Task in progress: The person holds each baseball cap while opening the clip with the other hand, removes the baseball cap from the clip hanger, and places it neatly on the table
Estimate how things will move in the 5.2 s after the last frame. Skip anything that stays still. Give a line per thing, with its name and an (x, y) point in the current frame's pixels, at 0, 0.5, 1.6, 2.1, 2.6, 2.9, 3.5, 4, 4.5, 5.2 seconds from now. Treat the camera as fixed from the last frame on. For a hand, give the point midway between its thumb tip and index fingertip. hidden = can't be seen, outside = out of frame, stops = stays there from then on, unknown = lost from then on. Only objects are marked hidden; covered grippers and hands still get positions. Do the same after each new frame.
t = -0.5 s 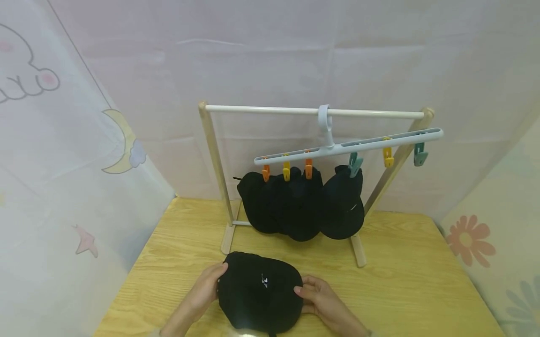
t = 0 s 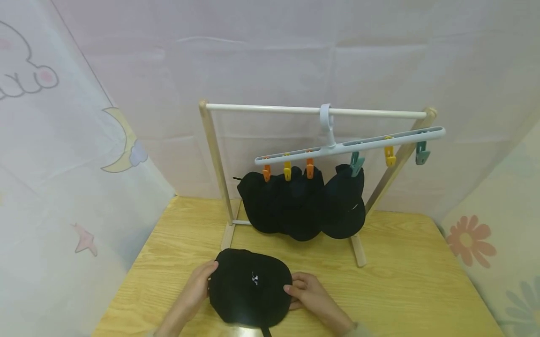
left hand: (227, 263) (221, 267) (221, 254) (233, 242) (247, 235) (255, 232) (274, 228) (293, 224) (303, 214) (316, 206)
right hand: (288, 289) (288, 289) (305, 272) (317, 264) (334, 256) (344, 249) (361, 236) (368, 224) (371, 213) (378, 196)

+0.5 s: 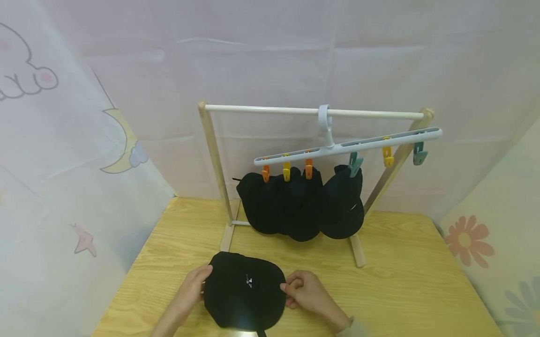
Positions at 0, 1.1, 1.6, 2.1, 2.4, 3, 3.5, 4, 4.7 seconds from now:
left hand: (221, 267) (220, 254) (232, 243) (246, 236) (254, 233) (273, 228) (292, 224) (302, 214) (314, 206)
right hand: (287, 290) (304, 272) (316, 264) (333, 256) (343, 249) (360, 236) (367, 224) (369, 213) (377, 196)

